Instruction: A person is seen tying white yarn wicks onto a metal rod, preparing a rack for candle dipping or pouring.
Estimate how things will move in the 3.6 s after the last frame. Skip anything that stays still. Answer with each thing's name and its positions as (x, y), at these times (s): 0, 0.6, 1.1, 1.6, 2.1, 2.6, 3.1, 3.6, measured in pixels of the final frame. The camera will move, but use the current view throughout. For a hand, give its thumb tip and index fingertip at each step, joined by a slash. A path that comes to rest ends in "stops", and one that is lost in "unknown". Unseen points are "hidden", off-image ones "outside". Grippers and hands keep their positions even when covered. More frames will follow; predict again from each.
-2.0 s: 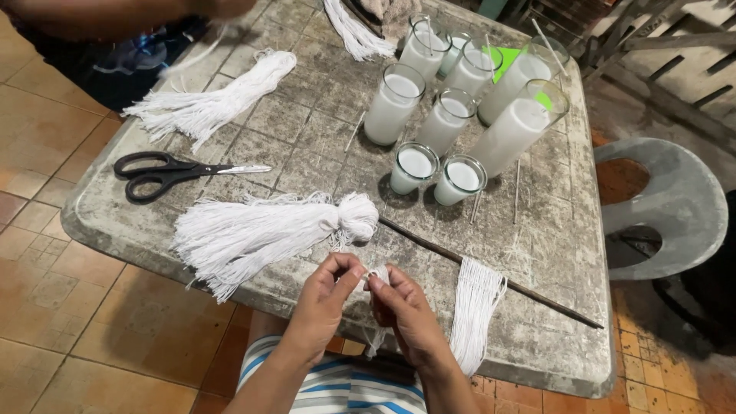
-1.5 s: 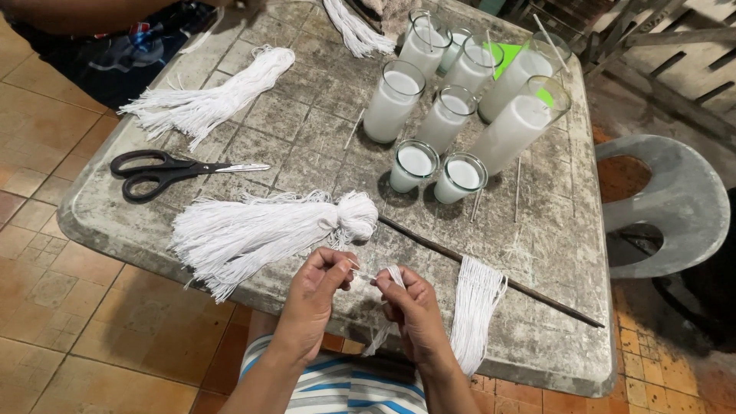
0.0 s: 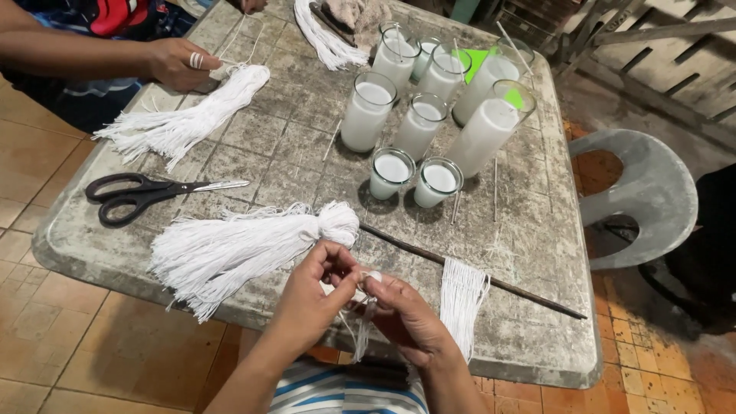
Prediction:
small looped bunch of white wicks: (366, 293) (378, 284) (380, 282) (380, 296) (436, 297) outside (604, 356) (611, 354)
left hand: (359, 277)/(354, 273) (365, 292)/(374, 299) (355, 308)/(361, 313) (376, 295)/(382, 259) (375, 279)/(370, 305) (455, 264)/(453, 258) (436, 264)/(432, 256) (438, 268)/(436, 260)
right hand: (367, 284)/(350, 277) (428, 250)/(384, 244) (436, 250)/(384, 239) (415, 285)/(372, 261) (496, 309)/(484, 307) (646, 396)/(635, 395) (629, 352)/(606, 345) (629, 355)/(617, 340)

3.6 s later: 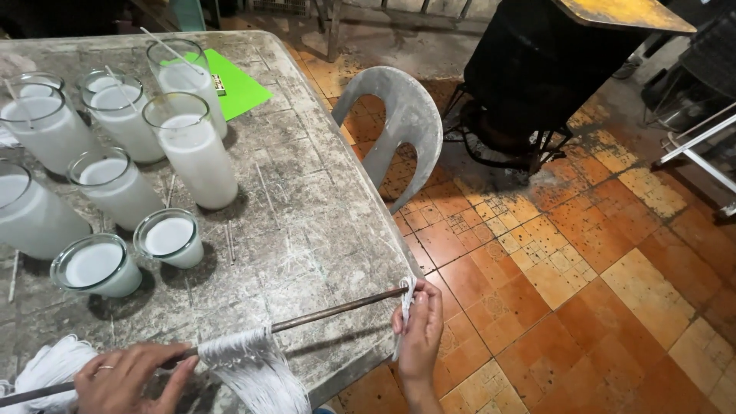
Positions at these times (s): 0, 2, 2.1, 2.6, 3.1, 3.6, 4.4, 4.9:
dark rod with hanging white wicks: (224, 343) (227, 326) (224, 327) (213, 334) (208, 334) (206, 357) stops
large knotted bundle of white yarn: (46, 380) (46, 380) (46, 380) (46, 380) (46, 380) (46, 380) outside outside
left hand: (195, 351)/(186, 344) (196, 342)/(204, 325) (196, 342)/(203, 326) (194, 343)/(199, 329) (200, 343)/(203, 332) outside outside outside

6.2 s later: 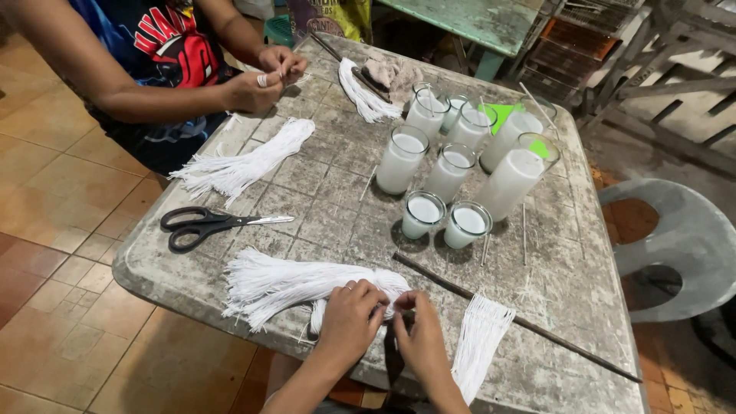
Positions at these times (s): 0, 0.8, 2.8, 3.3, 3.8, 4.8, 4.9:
large knotted bundle of white yarn: (305, 284) (302, 283) (244, 183) (244, 183) (283, 248) (314, 263) (314, 263)
left hand: (384, 308)/(386, 299) (375, 299)/(383, 279) unknown

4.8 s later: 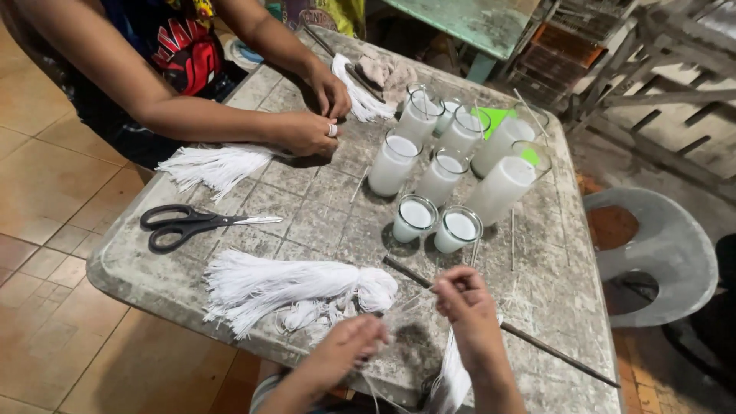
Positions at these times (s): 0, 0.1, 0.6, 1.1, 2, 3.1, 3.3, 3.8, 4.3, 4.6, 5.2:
large knotted bundle of white yarn: (293, 286) (293, 286) (290, 266) stops
single white yarn strand: (403, 307) (407, 307) (398, 326) (389, 346) (415, 337) (407, 347) (406, 349) (404, 352) (399, 349) (397, 350) (393, 349)
left hand: (381, 324)/(389, 345) (354, 318)/(361, 341) (330, 284)/(325, 300) (351, 294)/(346, 281) (422, 342)/(427, 340) (397, 358)/(404, 360) (396, 365)/(395, 378) (398, 357)/(398, 366) (395, 355)/(393, 363) stops
right hand: (439, 284)/(445, 282) (460, 293)/(469, 287) (411, 328)/(411, 318) (396, 320)/(388, 336) (416, 349)/(406, 355) (421, 333)/(411, 326) (420, 334)/(411, 325) (406, 346)/(396, 336) (402, 347)/(391, 339) (399, 347)/(389, 338) (395, 347)/(387, 341)

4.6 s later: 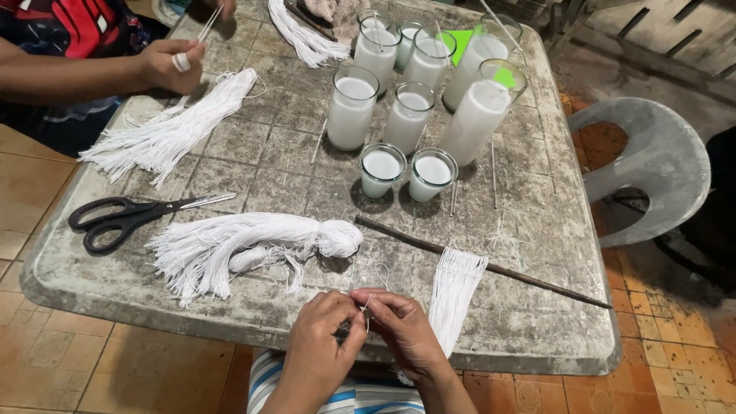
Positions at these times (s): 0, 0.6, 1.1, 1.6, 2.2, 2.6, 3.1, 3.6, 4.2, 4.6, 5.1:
single white yarn strand: (366, 307) (362, 307) (358, 313) (382, 296) (357, 293) (340, 296) (347, 300) (344, 301) (330, 291) (331, 304) (366, 282)
left hand: (360, 318)/(360, 326) (357, 315)/(358, 321) (356, 321)/(352, 329) (318, 303)/(324, 319) (285, 274)/(291, 292) (271, 278)/(279, 266) (291, 308)/(288, 297) (299, 308)/(297, 307) (328, 307)/(325, 300) (328, 306)/(312, 302) (358, 346)/(361, 342)
right hand: (367, 304)/(357, 297) (364, 305)/(355, 300) (359, 305)/(357, 311) (494, 258)/(491, 257) (435, 279)/(431, 283) (403, 289)/(403, 296) (406, 290)/(405, 300) (390, 304)/(386, 294) (328, 292)/(321, 279) (354, 302)/(355, 300) (381, 277)/(380, 273)

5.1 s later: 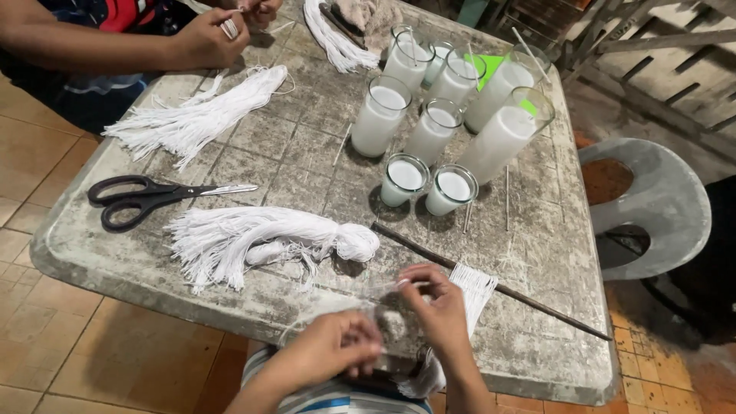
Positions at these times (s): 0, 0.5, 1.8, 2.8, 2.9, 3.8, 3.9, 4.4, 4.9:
single white yarn strand: (389, 289) (389, 294) (374, 298) (366, 294) (366, 295) (362, 324) (373, 284) (393, 300) (402, 300)
left hand: (377, 352)/(380, 348) (386, 297)/(382, 301) (367, 290)/(364, 291) (355, 283)/(354, 284) (353, 281)/(350, 283) (358, 295)/(361, 289) (355, 285)/(366, 276) (377, 305)/(378, 303) (335, 308)/(338, 317)
right hand: (402, 285)/(401, 282) (388, 303)/(392, 303) (386, 297)/(384, 303) (375, 304)/(380, 305) (375, 304)/(379, 305) (362, 299)/(359, 305) (362, 302)/(373, 315) (446, 259)/(384, 250) (518, 263)/(494, 259)

